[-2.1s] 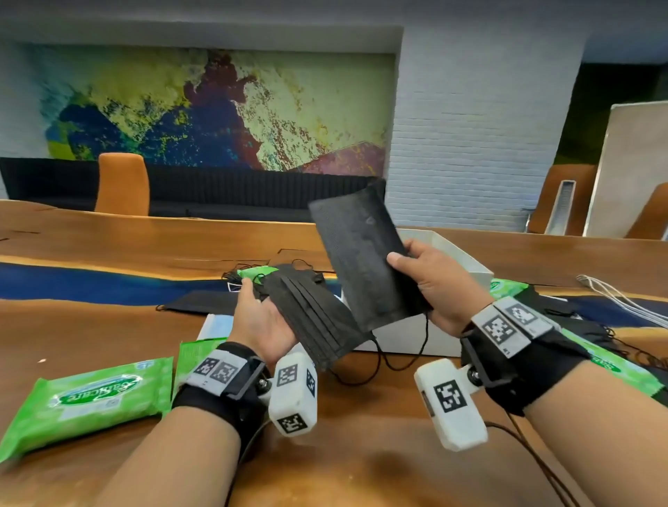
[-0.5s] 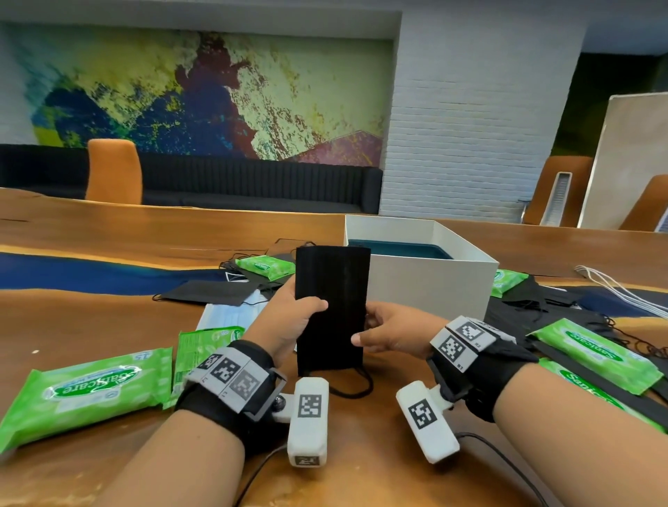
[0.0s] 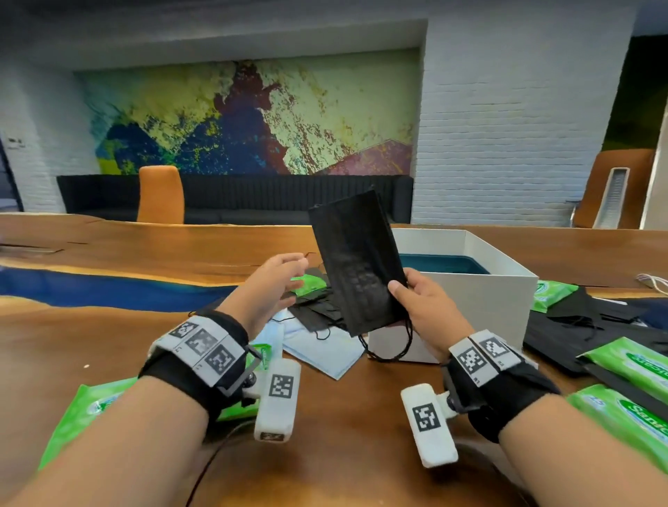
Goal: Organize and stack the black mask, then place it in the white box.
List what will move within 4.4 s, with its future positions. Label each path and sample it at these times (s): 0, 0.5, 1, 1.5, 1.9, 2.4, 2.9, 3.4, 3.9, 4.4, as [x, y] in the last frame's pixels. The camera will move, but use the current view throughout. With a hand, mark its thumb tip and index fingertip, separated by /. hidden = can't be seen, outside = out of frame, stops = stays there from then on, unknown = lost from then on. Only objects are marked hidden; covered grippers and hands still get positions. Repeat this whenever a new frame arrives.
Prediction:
stack of black masks: [359, 261] [391, 252] [397, 249] [397, 251] [380, 272] [368, 285] [369, 340] [370, 344] [388, 316] [401, 202]
single black mask: hidden hidden hidden [303, 270] [370, 278] [370, 287] [376, 341] [379, 346] [398, 317] [409, 201]
left hand: [306, 259]/[309, 260] [286, 313]/[271, 305] [273, 316]/[268, 311] [291, 227]/[299, 233] [338, 226]/[355, 232] [329, 231]/[359, 238] [367, 274]/[363, 250] [374, 305]/[380, 270] [367, 260]/[368, 270] [351, 201]/[356, 201]
right hand: [385, 279]/[373, 279] [420, 274]/[409, 269] [426, 272]/[418, 268] [425, 272]/[409, 270] [409, 285]/[392, 285] [397, 300]/[379, 297] [383, 341]/[385, 302] [386, 348]/[370, 306] [401, 300]/[394, 284] [504, 273]/[489, 277]

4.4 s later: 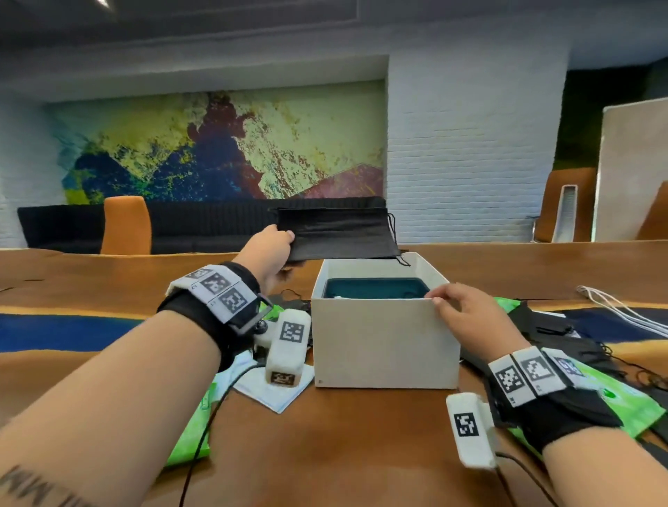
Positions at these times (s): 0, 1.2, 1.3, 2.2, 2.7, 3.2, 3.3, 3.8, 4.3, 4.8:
stack of black masks: [337, 233] [375, 291] [378, 295] [349, 292] [349, 292] [349, 292] [349, 292] [349, 292] [349, 292] hidden
stack of black masks: [262, 341] [262, 341] [262, 341] [262, 341] [262, 341] [277, 327] [281, 326] [260, 298] [210, 263] [185, 352]
right hand: [434, 296]/[423, 300] [438, 295]/[419, 295] [438, 295]/[419, 295] [434, 294]/[419, 302] [416, 295]/[407, 304] [416, 293]/[407, 304] [416, 293]/[407, 303] [418, 296]/[406, 305] [416, 297]/[406, 306] [374, 282]/[385, 245]

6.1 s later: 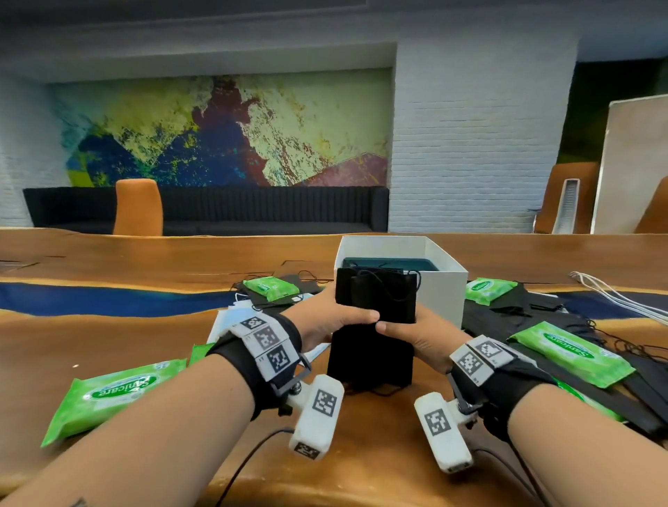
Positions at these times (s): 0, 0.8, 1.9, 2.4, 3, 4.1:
stack of black masks: [373, 328] [367, 328] [382, 323] [389, 326] [384, 329] [381, 287]
left hand: [379, 317]/[376, 287] [380, 298]/[376, 296] [373, 318]/[369, 302] [381, 352]/[378, 314] [377, 338]/[374, 334] [338, 261]/[344, 265]
right hand: [372, 327]/[370, 301] [378, 299]/[383, 308] [378, 307]/[379, 290] [388, 287]/[396, 246] [377, 306]/[380, 283] [422, 298]/[418, 290]

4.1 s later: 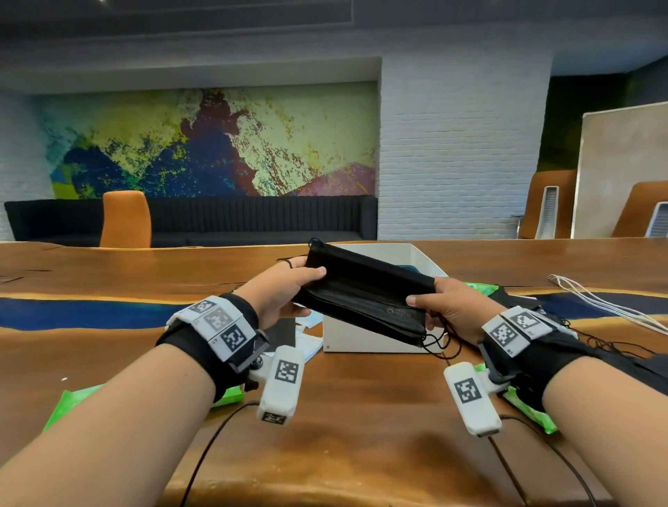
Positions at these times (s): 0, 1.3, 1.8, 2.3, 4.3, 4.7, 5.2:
stack of black masks: [366, 293] [374, 246] [381, 258] [387, 269] [371, 273] stops
pleated black mask: [280, 333] [280, 333] hidden hidden [279, 330] [263, 301] [229, 223]
left hand: [325, 269]/[330, 272] [338, 237]/[344, 245] unknown
right hand: [405, 302]/[401, 294] [423, 276]/[415, 277] [425, 275]/[416, 276] [425, 275]/[415, 277] [416, 275]/[412, 276] [408, 269]/[404, 266] [296, 315]/[295, 316]

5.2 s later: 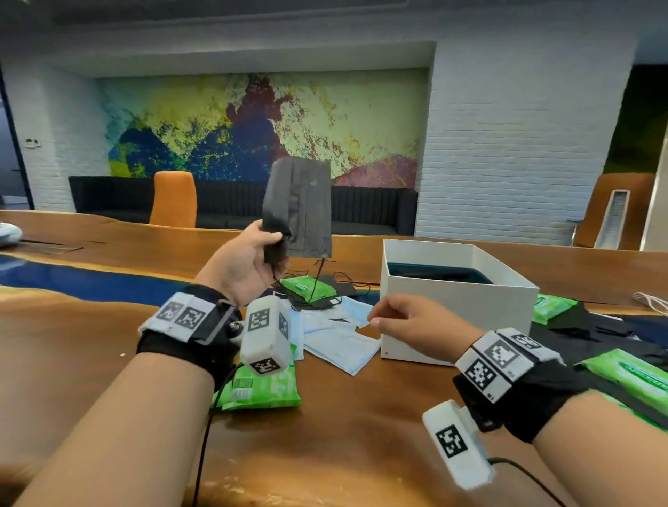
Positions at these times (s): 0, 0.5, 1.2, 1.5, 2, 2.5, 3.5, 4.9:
pleated black mask: [299, 209] [233, 236] [217, 252] [215, 257] [242, 262] [227, 254] [264, 265] [213, 270]
bunch of black masks: [318, 297] [318, 297] [318, 297] [318, 297] [314, 328] [303, 320] stops
green wet wipes pack: [308, 287] [308, 287] [308, 287] [308, 287] [304, 310] [306, 311] [426, 376] [434, 407]
left hand: [280, 237]/[285, 223] [254, 259]/[254, 245] [253, 272]/[245, 254] [249, 278]/[241, 262] [249, 293]/[237, 253] [241, 286]/[225, 249] [269, 296]/[256, 257] [232, 264]/[234, 266]
right hand: [367, 318]/[364, 318] [312, 315]/[323, 303] [297, 318]/[312, 305] [291, 328]/[310, 324] [295, 321]/[310, 290] [290, 321]/[320, 301] [432, 401]/[418, 337] [304, 323]/[327, 309]

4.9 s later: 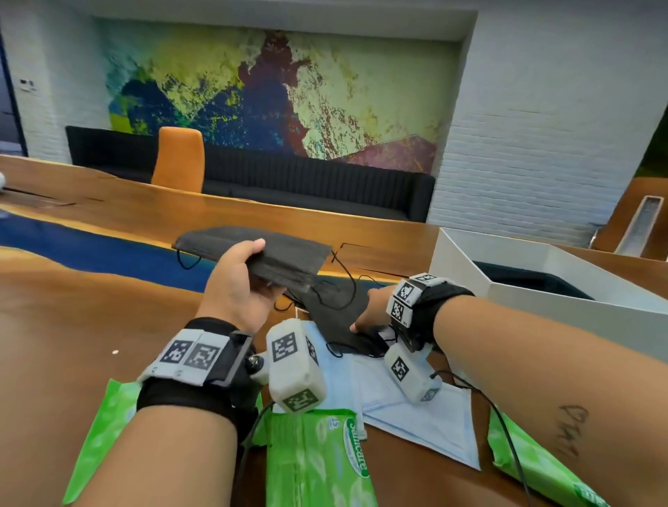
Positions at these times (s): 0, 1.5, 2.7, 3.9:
pleated black mask: [256, 254] [306, 242] [339, 300] [327, 295]
bunch of black masks: [342, 316] [333, 290] [339, 300] [327, 295]
left hand: [267, 244]/[271, 246] [321, 261]/[310, 237] [347, 257]/[346, 242] [331, 243]/[330, 233]
right hand: [348, 326]/[373, 309] [348, 284]/[367, 271] [357, 283]/[361, 286] [356, 308]/[351, 313]

